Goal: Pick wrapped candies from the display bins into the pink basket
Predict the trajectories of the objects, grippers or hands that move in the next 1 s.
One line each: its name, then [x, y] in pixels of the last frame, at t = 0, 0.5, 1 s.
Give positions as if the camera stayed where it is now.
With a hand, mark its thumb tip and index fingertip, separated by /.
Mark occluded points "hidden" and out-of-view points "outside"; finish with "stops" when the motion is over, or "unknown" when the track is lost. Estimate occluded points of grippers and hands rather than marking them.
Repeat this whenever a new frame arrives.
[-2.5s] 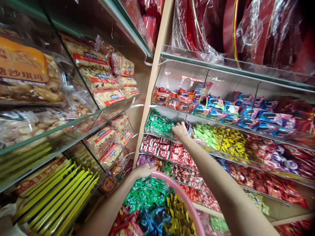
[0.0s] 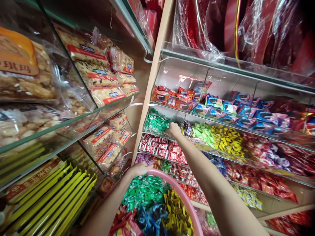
pink basket of wrapped candies: [154, 210] [154, 215] [157, 225]
handful of green wrapped candies: [168, 130] [164, 166] [158, 186]
left hand: [154, 164]/[145, 173] [155, 166]/[146, 174] [158, 169]/[149, 178]
right hand: [167, 132]/[170, 127] [160, 170]/[158, 167] [160, 190]/[158, 189]

